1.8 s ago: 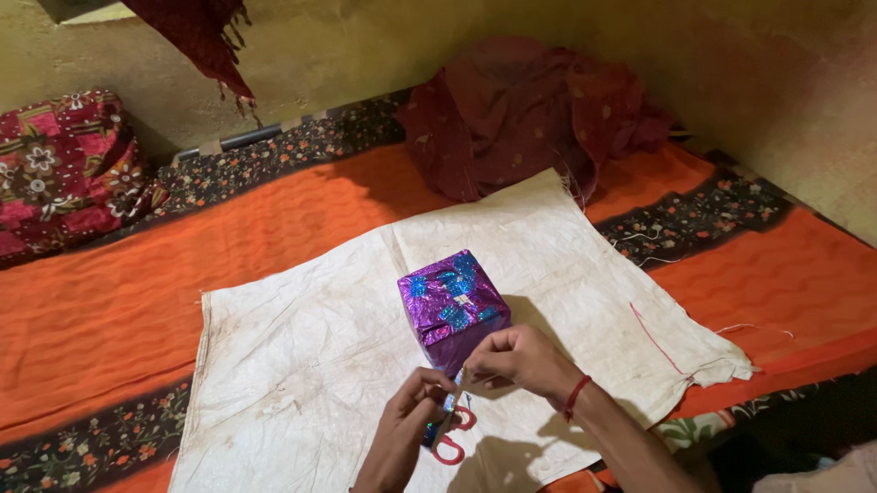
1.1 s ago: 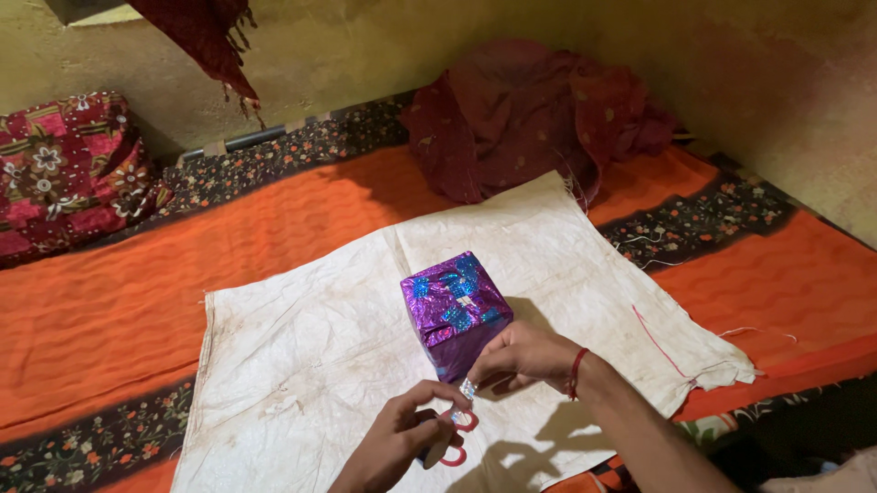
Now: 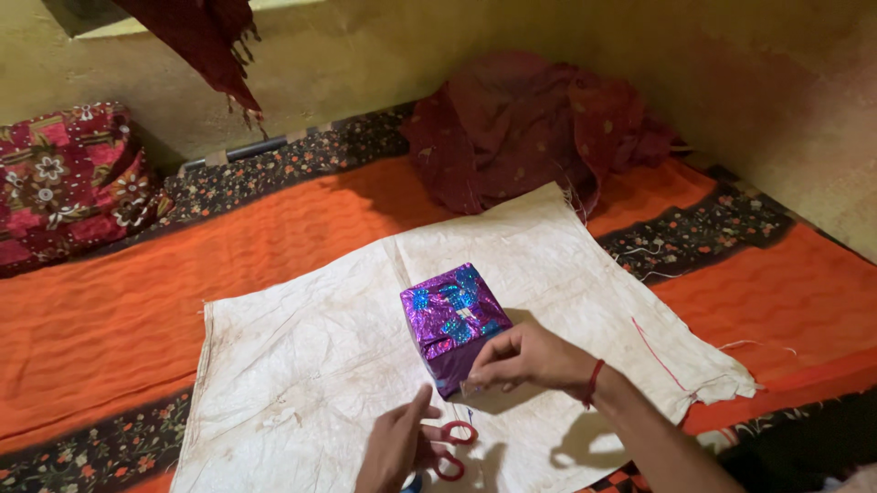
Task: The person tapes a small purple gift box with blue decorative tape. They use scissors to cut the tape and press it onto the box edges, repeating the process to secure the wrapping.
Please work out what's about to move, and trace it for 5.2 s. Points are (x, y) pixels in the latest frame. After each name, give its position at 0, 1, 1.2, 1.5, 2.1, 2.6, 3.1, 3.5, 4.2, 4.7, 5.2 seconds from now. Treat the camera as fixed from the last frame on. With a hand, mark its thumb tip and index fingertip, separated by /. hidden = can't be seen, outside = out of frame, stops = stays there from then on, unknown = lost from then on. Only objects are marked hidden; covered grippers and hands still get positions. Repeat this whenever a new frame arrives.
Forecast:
roll of blue tape: (411, 483) (416, 466) (416, 466) (416, 466) (416, 466) (416, 466) (416, 466) hidden hidden hidden hidden
short strip of blue tape: (465, 386) (459, 391) (458, 388) (456, 383) (444, 311) (464, 314) (458, 313) (471, 299) (458, 301) (473, 288) (470, 311)
left hand: (424, 391)/(439, 416) (447, 379)/(466, 383) (447, 371)/(459, 381) (436, 372)/(450, 371) (429, 308)/(444, 306) (452, 304)/(459, 297) (443, 296)/(452, 287) (413, 296)/(417, 285) (432, 338)/(412, 335) (472, 346)/(476, 312) (480, 320)/(465, 301)
right hand: (477, 379)/(475, 384) (470, 395)/(474, 390) (472, 389)/(475, 386) (476, 387)/(481, 382) (473, 352)/(479, 343) (473, 324)/(462, 325) (477, 315)/(465, 317) (477, 296)/(473, 299) (468, 301)/(475, 298) (483, 290)/(490, 294) (480, 310)/(483, 308)

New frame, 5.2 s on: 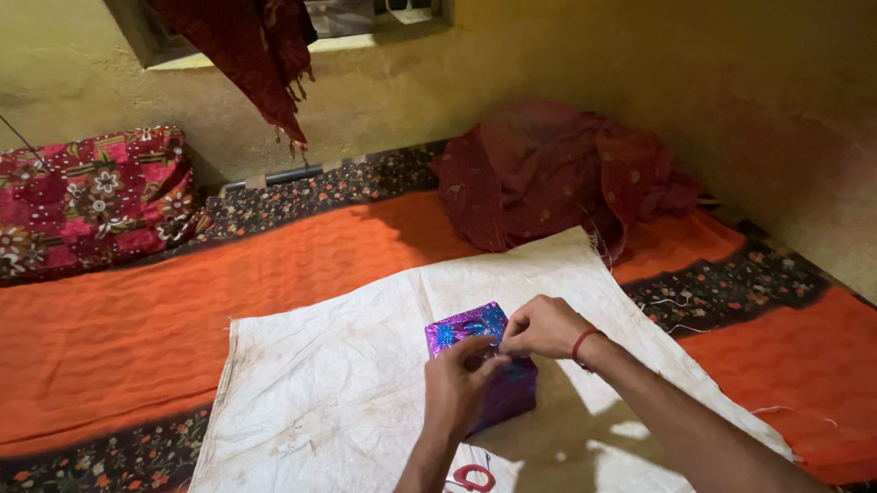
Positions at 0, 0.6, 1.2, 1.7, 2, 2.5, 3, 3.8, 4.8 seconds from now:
purple gift box: (482, 364) (482, 364) (482, 364) (483, 368) (479, 367) (483, 375) (474, 366) (473, 373) (457, 379)
short strip of blue tape: (496, 351) (493, 353) (491, 363) (493, 367) (490, 358) (494, 379) hidden hidden hidden
left hand: (506, 361)/(492, 340) (483, 353)/(477, 348) (477, 359)/(469, 364) (478, 367)/(459, 380) (463, 361)/(433, 364) (479, 380)/(453, 373) (447, 417)/(423, 378) (448, 395)/(429, 372) (432, 420)/(416, 388)
right hand: (506, 351)/(509, 349) (501, 347)/(507, 348) (502, 356)/(508, 352) (504, 359)/(518, 355) (507, 344)/(514, 348) (513, 367)/(514, 351) (529, 400)/(517, 367) (501, 374)/(496, 359) (499, 406)/(511, 361)

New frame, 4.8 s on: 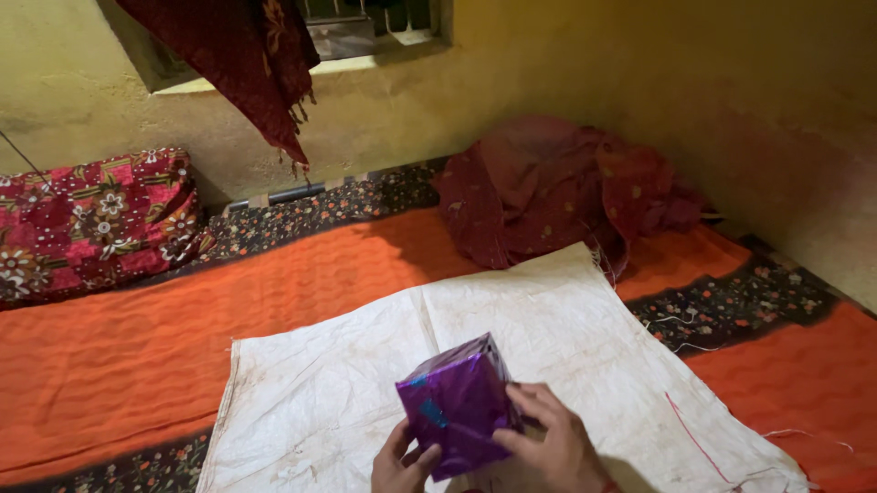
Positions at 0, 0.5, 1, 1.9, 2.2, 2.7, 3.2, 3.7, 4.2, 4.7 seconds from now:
purple gift box: (459, 407) (438, 436) (469, 423) (496, 419) (497, 419) (489, 418) (480, 415) (478, 419) (495, 410) (495, 410)
left hand: (435, 448)/(420, 415) (408, 431)/(365, 419) (411, 408)/(413, 387) (433, 394)/(428, 399) (434, 398)/(430, 402) (469, 426)/(465, 414) (454, 428)/(447, 416) (437, 481)/(426, 464) outside/(429, 489) outside
right hand: (503, 436)/(513, 388) (485, 459)/(494, 417) (512, 425)/(514, 391) (539, 435)/(539, 394) (543, 433)/(543, 395) (544, 470)/(552, 428) (539, 461)/(546, 433) (543, 455)/(551, 444) (462, 492)/(459, 478) (452, 480)/outside

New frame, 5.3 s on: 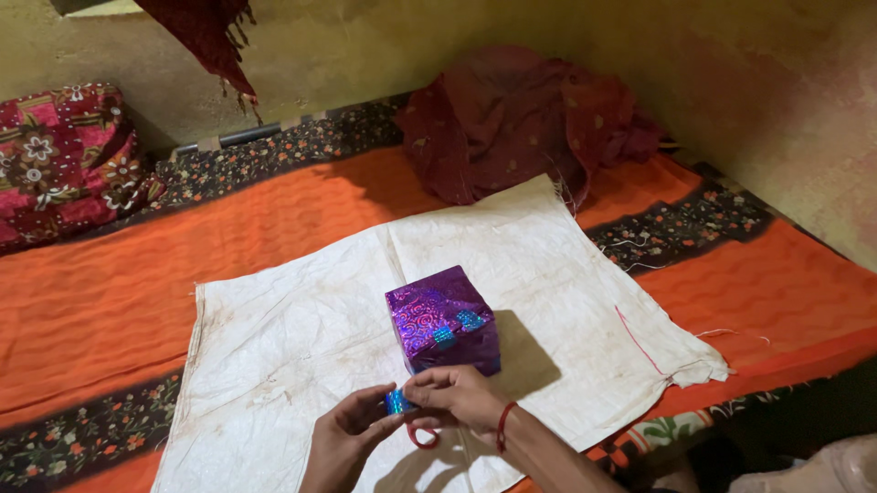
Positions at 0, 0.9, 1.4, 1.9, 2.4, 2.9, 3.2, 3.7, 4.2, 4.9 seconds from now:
roll of blue tape: (399, 401) (388, 398) (387, 400) (392, 398) (397, 396) (406, 398) (410, 396) (412, 398) (426, 400) (430, 400)
left hand: (392, 414)/(390, 392) (377, 406)/(378, 382) (383, 403)/(374, 382) (385, 399)/(377, 374) (389, 399)/(384, 392) (391, 401)/(387, 381) (390, 407)/(391, 380) (397, 403)/(393, 385) (409, 412)/(409, 385) (416, 405)/(417, 379)
right hand: (411, 388)/(405, 393) (407, 398)/(395, 397) (403, 397)/(392, 401) (408, 397)/(402, 407) (401, 389)/(402, 410) (408, 388)/(409, 410) (417, 387)/(414, 405) (425, 397)/(416, 404) (429, 395)/(420, 407) (435, 398)/(427, 413)

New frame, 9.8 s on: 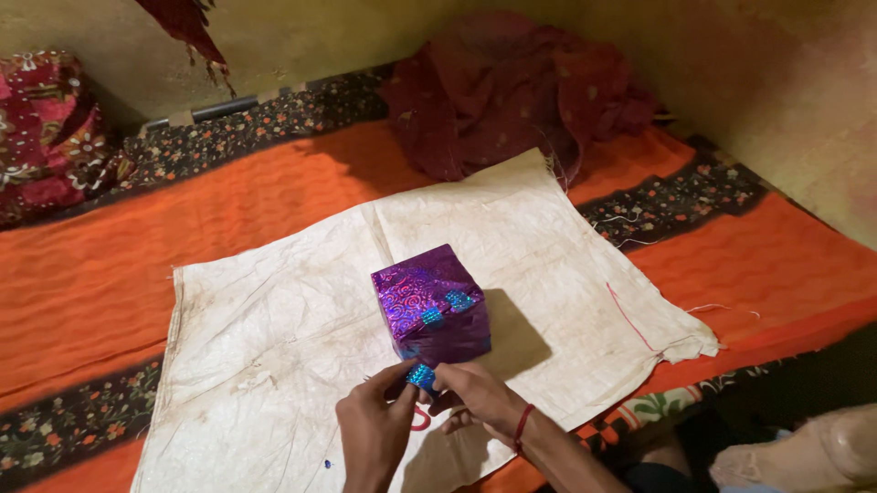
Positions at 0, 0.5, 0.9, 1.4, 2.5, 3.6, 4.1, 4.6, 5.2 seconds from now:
left hand: (412, 383)/(408, 360) (414, 384)/(411, 361) (416, 383)/(412, 356) (412, 379)/(405, 360) (413, 375)/(417, 366) (407, 373)/(409, 364) (406, 370)/(413, 369) (415, 382)/(414, 357) (433, 400)/(415, 368)
right hand: (437, 376)/(428, 395) (436, 373)/(425, 390) (436, 369)/(426, 389) (434, 367)/(425, 387) (435, 366)/(428, 389) (429, 370)/(422, 385) (433, 374)/(422, 381) (434, 368)/(431, 391) (424, 370)/(424, 366)

